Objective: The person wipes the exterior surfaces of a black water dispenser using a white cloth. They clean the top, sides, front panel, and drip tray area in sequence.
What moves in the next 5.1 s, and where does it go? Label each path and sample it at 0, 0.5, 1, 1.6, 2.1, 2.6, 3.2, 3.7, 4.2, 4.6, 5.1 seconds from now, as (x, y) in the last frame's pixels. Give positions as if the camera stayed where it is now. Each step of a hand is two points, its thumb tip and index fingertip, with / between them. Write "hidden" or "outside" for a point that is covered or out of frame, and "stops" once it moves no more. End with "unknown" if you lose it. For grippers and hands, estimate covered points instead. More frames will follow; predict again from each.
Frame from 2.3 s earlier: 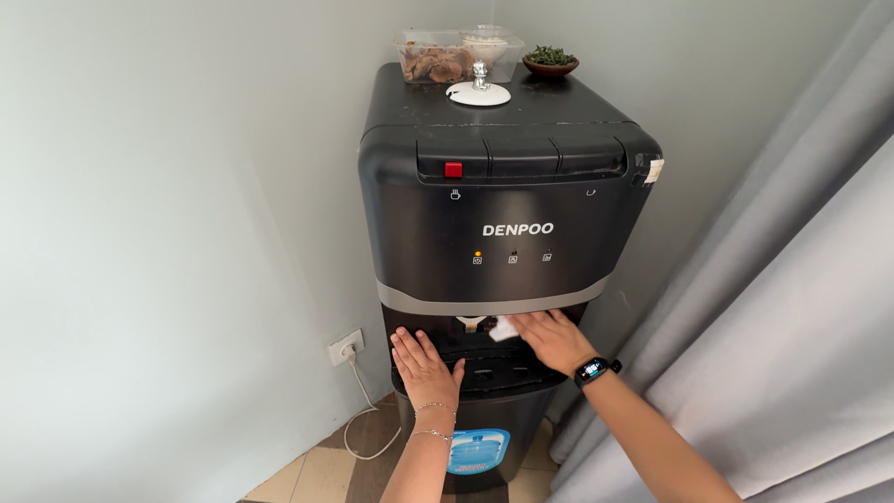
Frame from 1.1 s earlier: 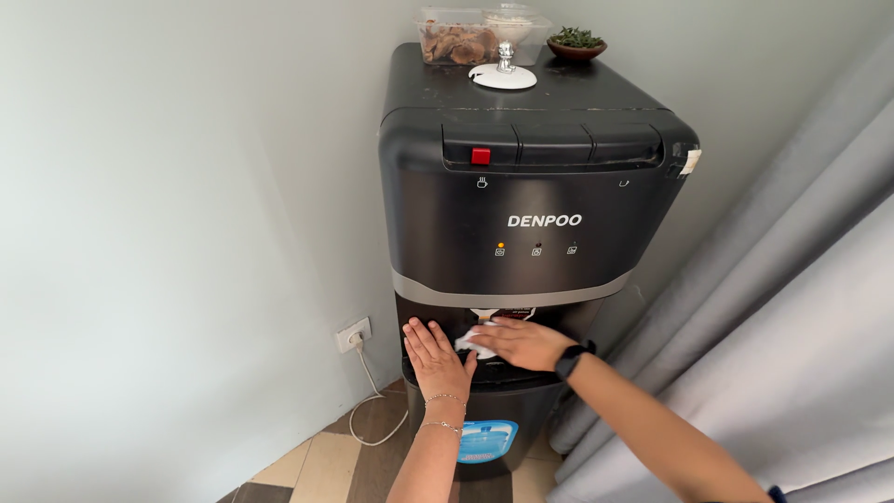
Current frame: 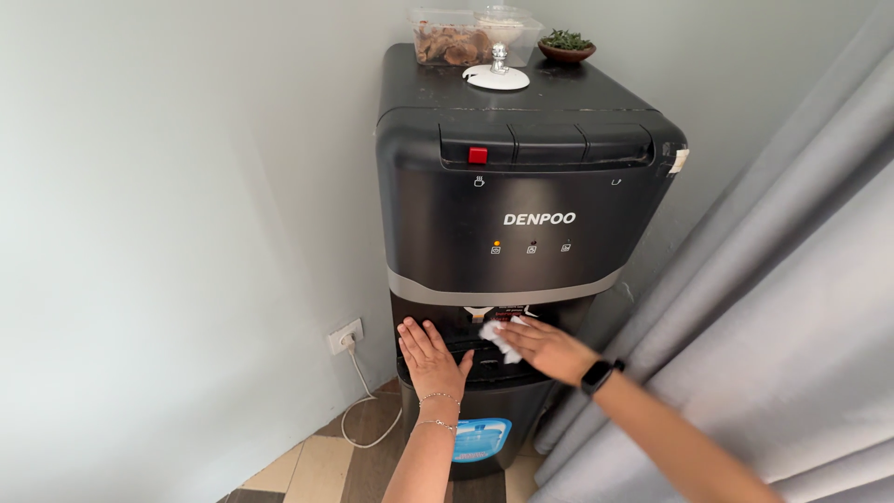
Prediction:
white cloth: (500, 338) (522, 352) (518, 347) (561, 343) (564, 400) (561, 404) (590, 471) (508, 430) (410, 397) (389, 369) (391, 370)
black dispenser cabinet door: (481, 428) (481, 428) (481, 428) (481, 428) (491, 429) (488, 429) (483, 459) (465, 465) (408, 457) (386, 454) (393, 448)
left hand: (470, 350)/(422, 320) (463, 347)/(421, 319) (464, 347)/(421, 318) (491, 375)/(466, 342) (508, 380)/(475, 352) (510, 387)/(475, 352) (524, 414)/(478, 369) (499, 492)/(430, 416) outside/(382, 431) (405, 460)/(370, 433) (410, 456)/(375, 433)
right hand: (529, 351)/(504, 333) (547, 375)/(526, 347) (519, 368)/(522, 347) (568, 354)/(566, 342) (568, 381)/(560, 355) (560, 382)/(562, 349) (587, 443)/(582, 425) (506, 424)/(501, 394) (417, 406)/(398, 381) (406, 395)/(387, 374) (403, 396)/(390, 373)

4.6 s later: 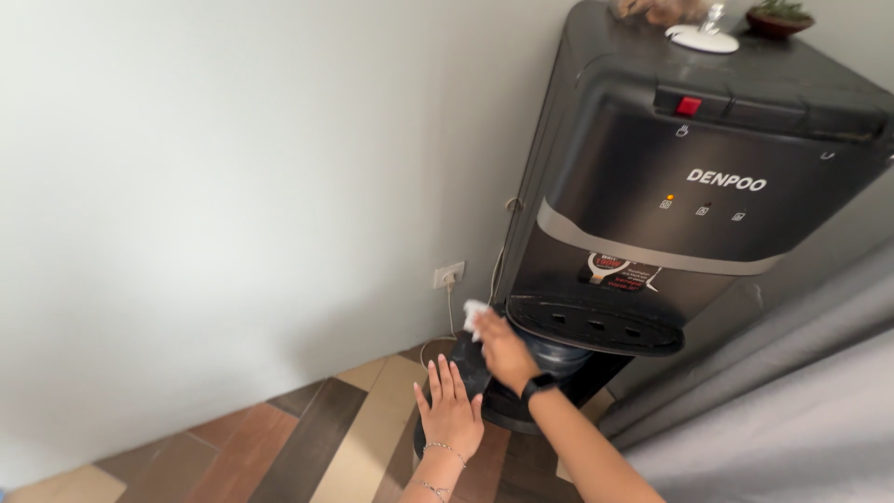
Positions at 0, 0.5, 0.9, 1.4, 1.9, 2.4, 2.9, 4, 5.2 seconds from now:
white cloth: (475, 316) (476, 317) (477, 312) (472, 312) (456, 322) (438, 331) (450, 324) (442, 334) (459, 329)
left hand: (478, 397)/(449, 366) (483, 396)/(454, 368) (480, 392)/(451, 363) (464, 381)/(444, 350) (457, 373)/(443, 342) (431, 372)/(405, 348) (431, 372)/(406, 348) (433, 370)/(408, 348) (429, 381)/(408, 354)
right hand: (486, 343)/(472, 319) (483, 343)/(474, 320) (478, 339)/(477, 314) (475, 335)/(473, 312) (457, 342)/(457, 318) (441, 356)/(439, 329) (450, 352)/(449, 324) (446, 363)/(443, 335) (460, 354)/(456, 329)

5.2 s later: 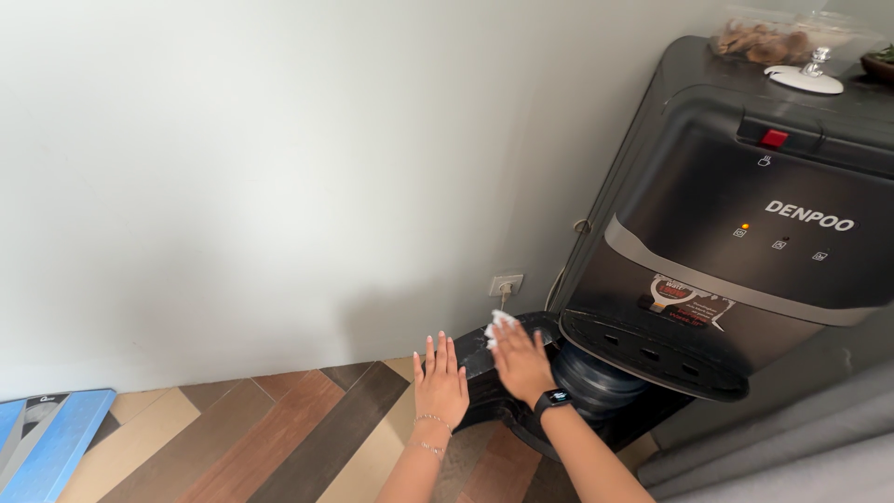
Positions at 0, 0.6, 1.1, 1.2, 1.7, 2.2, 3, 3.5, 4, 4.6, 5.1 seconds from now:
white cloth: (499, 326) (488, 327) (498, 319) (479, 326) (502, 312) (525, 308) (523, 311) (526, 309) (499, 317) (520, 323) (526, 317)
left hand: (462, 368)/(446, 339) (473, 387)/(450, 353) (470, 383)/(449, 350) stops
right hand: (496, 349)/(496, 326) (482, 354)/(483, 329) (489, 342)/(494, 317) (474, 353)/(477, 326) (494, 336)/(500, 312) (520, 332)/(523, 307) (512, 332)/(521, 309) (517, 326)/(528, 304) (484, 339)/(502, 316) (523, 336)/(525, 316) (526, 301)/(536, 303)

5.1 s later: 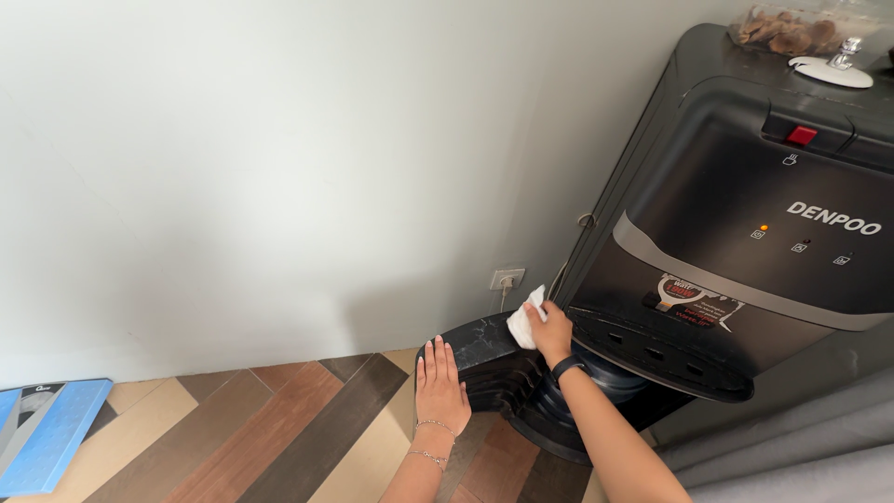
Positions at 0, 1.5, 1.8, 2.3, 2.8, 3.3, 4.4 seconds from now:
white cloth: (525, 319) (501, 321) (508, 318) (458, 335) (491, 323) (530, 309) (459, 329)
left hand: (461, 384)/(443, 345) (460, 383)/(442, 344) (462, 381)/(445, 342) (445, 395)/(423, 352) stops
right hand: (525, 303)/(535, 305) (507, 349)/(501, 316) (505, 340)/(509, 318) (452, 366)/(442, 340) (473, 344)/(474, 319) (517, 323)/(516, 305) (446, 358)/(442, 332)

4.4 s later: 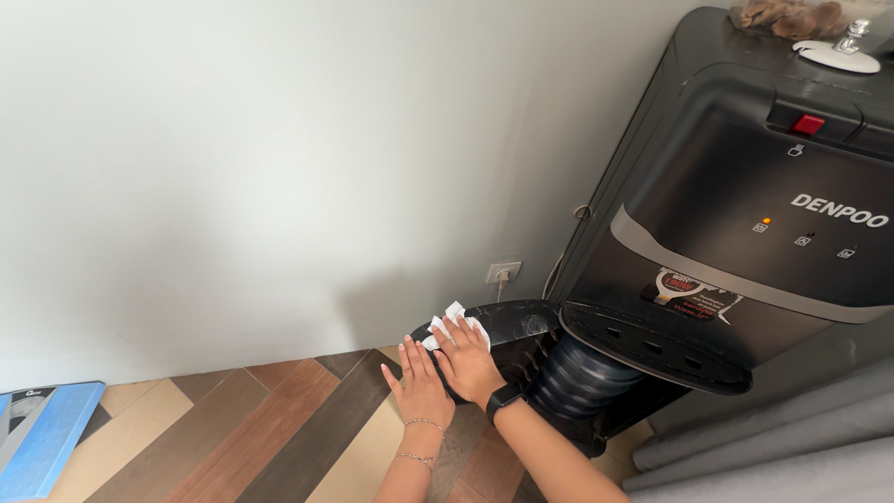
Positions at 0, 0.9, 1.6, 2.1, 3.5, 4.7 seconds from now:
white cloth: (454, 324) (515, 312) (516, 316) (595, 314) (656, 361) (685, 375)
black dispenser cabinet door: (485, 355) (469, 358) (469, 360) (464, 370) stops
left hand: (435, 387)/(414, 343) (435, 385)/(411, 344) (453, 375)/(432, 339) (538, 370)/(537, 324) (545, 383)/(554, 331) (604, 369)/(585, 332)
right hand: (441, 354)/(436, 328) (502, 331)/(501, 310) (513, 338)/(503, 315) (596, 337)/(594, 311) (635, 369)/(648, 351) (667, 391)/(679, 369)

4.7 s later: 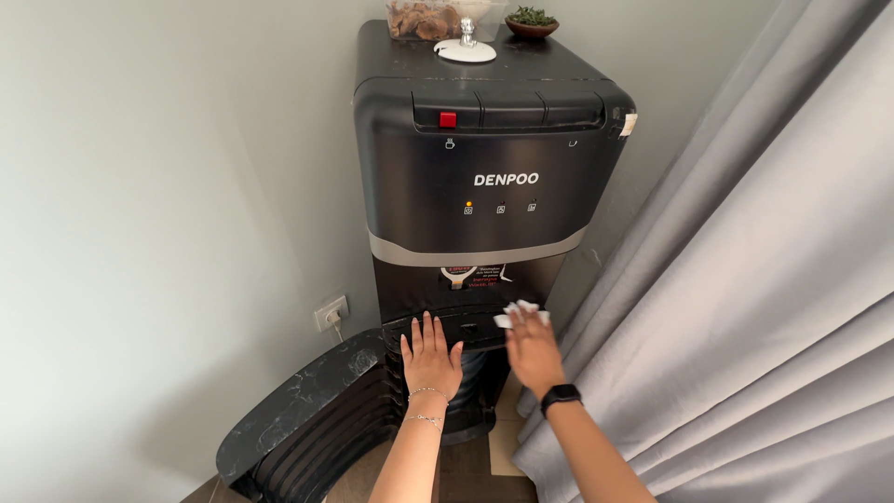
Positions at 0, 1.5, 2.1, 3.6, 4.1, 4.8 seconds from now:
white cloth: (520, 314) (500, 326) (481, 319) (426, 315) (452, 315) (403, 283)
left hand: (458, 344)/(434, 318) (459, 345)/(433, 320) (459, 346)/(435, 320) (431, 376)/(408, 331) (441, 358)/(418, 322) (455, 340)/(419, 316)
right hand: (512, 334)/(515, 311) (472, 344)/(484, 319) (464, 334)/(472, 314) (423, 337)/(416, 317) (456, 332)/(447, 313) (422, 290)/(408, 277)

